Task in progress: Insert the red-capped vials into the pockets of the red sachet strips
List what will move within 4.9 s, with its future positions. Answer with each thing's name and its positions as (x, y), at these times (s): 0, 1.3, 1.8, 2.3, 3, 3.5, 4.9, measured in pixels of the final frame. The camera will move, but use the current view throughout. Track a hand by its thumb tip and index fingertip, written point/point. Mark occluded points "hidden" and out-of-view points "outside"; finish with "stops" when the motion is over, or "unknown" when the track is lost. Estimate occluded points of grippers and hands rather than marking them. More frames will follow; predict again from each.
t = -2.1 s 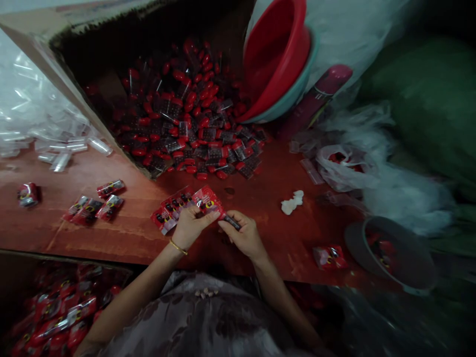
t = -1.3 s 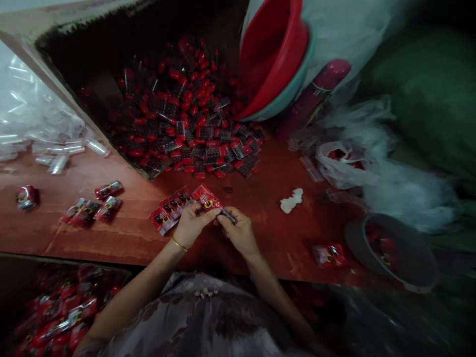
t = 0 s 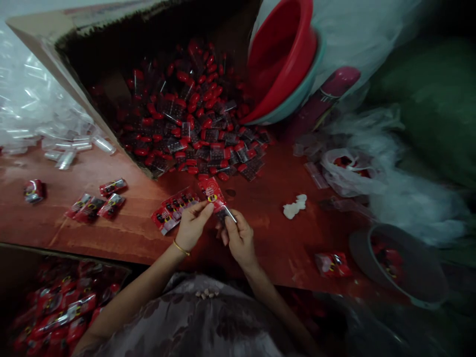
red printed sachet sleeve: (213, 194) (203, 202) (184, 203) (90, 208) stops
red-capped vial: (225, 211) (212, 212) (187, 207) hidden hidden hidden hidden
red printed sachet sleeve: hidden hidden hidden hidden (186, 199) (190, 188) (190, 200)
left hand: (215, 206)/(218, 210) (216, 206)/(217, 216) (194, 212)/(196, 214) (118, 207)/(123, 201) (185, 213)/(181, 197) (189, 190)/(191, 195) (187, 195)/(183, 201)
right hand: (229, 217)/(223, 215) (215, 218)/(210, 218) (189, 217)/(199, 221) (207, 180)/(208, 169) (196, 198)/(192, 194) (194, 197)/(198, 183) (223, 203)/(210, 199)

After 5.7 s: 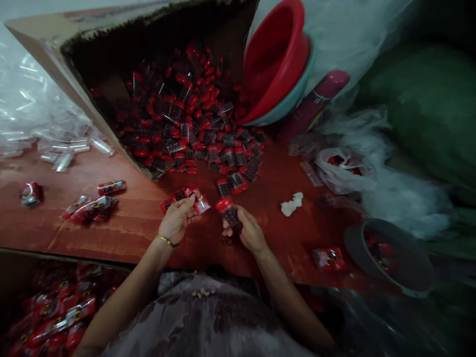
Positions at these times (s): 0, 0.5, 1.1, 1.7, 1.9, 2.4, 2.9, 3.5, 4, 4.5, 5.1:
red printed sachet sleeve: (199, 202) (204, 204) (207, 204) (207, 207) (206, 205) (203, 195) (204, 199) (202, 201) (203, 202) (204, 202) (214, 199)
red-capped vial: (229, 213) (219, 222) (224, 222) (224, 221) (222, 220) (218, 214) (220, 215) (218, 218) (219, 217) stops
left hand: (197, 195)/(195, 201) (201, 197)/(199, 201) (205, 198)/(202, 204) (207, 199)/(203, 206) (206, 201)/(204, 205) (211, 201)/(212, 206) (216, 208)/(217, 208) (223, 211)/(223, 209) (221, 216)/(224, 214) (217, 214)/(221, 211) (231, 214)/(234, 218)
right hand: (238, 209)/(225, 210) (228, 232)/(221, 217) (230, 232)/(224, 220) (229, 232)/(224, 220) (228, 230)/(224, 214) (223, 224)/(222, 207) (221, 224)/(221, 207) (221, 223)/(215, 225) (222, 223)/(218, 218) (221, 224)/(216, 220) (224, 223)/(217, 220)

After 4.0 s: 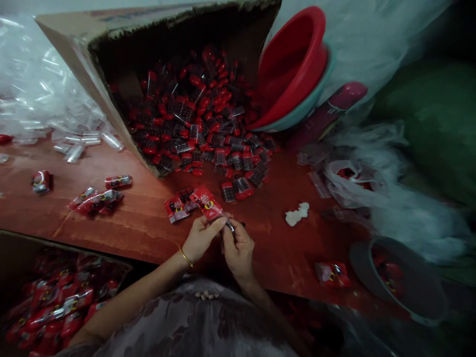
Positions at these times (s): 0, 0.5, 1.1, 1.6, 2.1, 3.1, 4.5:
red printed sachet sleeve: (207, 203) (209, 203) (219, 201) (219, 199) (218, 203) (171, 205) (137, 197)
red-capped vial: (223, 220) (223, 220) (226, 221) (227, 216) (225, 213) (176, 209) hidden
red-capped vial: (228, 192) (228, 192) (228, 192) (228, 192) (228, 192) (228, 192) (226, 204)
left hand: (226, 219)/(229, 217) (222, 217)/(225, 214) (236, 218)/(238, 222) (230, 219)/(231, 220) (227, 215)/(229, 219) (180, 205)/(187, 206) (200, 196)/(201, 191)
right hand: (226, 226)/(222, 221) (224, 227)/(219, 223) (228, 227)/(221, 223) (228, 224)/(224, 220) (227, 220)/(220, 220) (184, 219)/(190, 224) (224, 214)/(225, 199)

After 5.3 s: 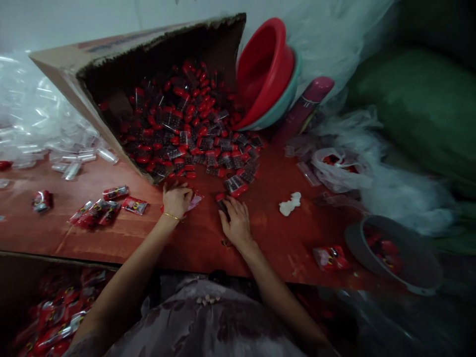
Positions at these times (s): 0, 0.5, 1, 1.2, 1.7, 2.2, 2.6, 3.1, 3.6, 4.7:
red printed sachet sleeve: (192, 201) (208, 193) (215, 198) (209, 202) (204, 206) (201, 206) (201, 204) (206, 210) (203, 204) (202, 197)
red-capped vial: (222, 203) hidden hidden hidden (225, 203) (224, 205) (228, 212) (222, 226) (222, 223) (218, 215)
left hand: (191, 192)/(195, 193) (208, 199)/(206, 187) (214, 202)/(214, 202) (212, 208)/(212, 206) (206, 210)/(205, 208) (197, 198)/(195, 203) (197, 197)/(195, 203) (205, 203)/(203, 206) (214, 210)/(207, 205) (212, 206)/(215, 208)
right hand: (222, 211)/(222, 200) (213, 198)/(206, 200) (220, 203)/(214, 209) (217, 206)/(216, 219) (213, 209)/(209, 219) (217, 205)/(223, 198) (227, 217)/(223, 214) (223, 225)/(219, 226) (219, 224)/(216, 226) (217, 219)/(214, 217)

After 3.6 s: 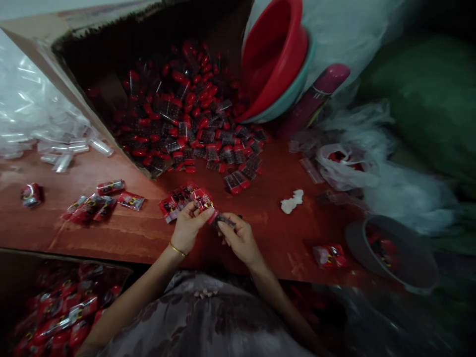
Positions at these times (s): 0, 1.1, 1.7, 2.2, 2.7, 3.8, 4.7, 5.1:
red printed sachet sleeve: (202, 202) (201, 195) (203, 197) (202, 199) (211, 198) (207, 203) (145, 215) (119, 220)
red-capped vial: (222, 221) (218, 214) (220, 215) (221, 216) (223, 211) (217, 209) hidden hidden
left hand: (214, 209)/(207, 203) (212, 205)/(216, 206) (217, 206)/(222, 206) (223, 204)/(226, 203) (219, 208)/(222, 218) (222, 206)/(228, 204) (111, 195)/(125, 191) (188, 176)/(181, 167)
right hand: (219, 222)/(215, 224) (218, 218)/(214, 215) (218, 219)/(215, 217) (218, 221)/(217, 214) (224, 214)/(219, 216) (220, 215)/(216, 219) (215, 212)/(214, 217) (225, 194)/(228, 184)

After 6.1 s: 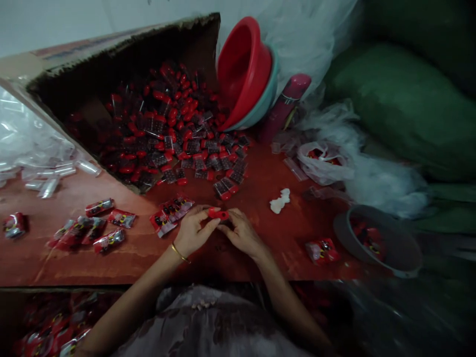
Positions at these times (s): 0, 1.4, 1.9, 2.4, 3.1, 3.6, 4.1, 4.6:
red printed sachet sleeve: (216, 213) hidden hidden (225, 205) (218, 211) (215, 213) (197, 214) (202, 222)
left hand: (217, 219)/(220, 212) (208, 221)/(211, 214) (188, 208)/(188, 204) (219, 213)/(224, 205) (222, 216)/(219, 212) (217, 218)/(217, 213) (197, 210)/(190, 214) (203, 220)/(198, 222)
right hand: (218, 224)/(217, 220) (222, 211)/(225, 219) (223, 207)/(222, 205) (228, 211)/(221, 209) (224, 218)/(219, 222) (218, 219)/(217, 229) (235, 221)/(236, 205) (221, 231)/(220, 206)

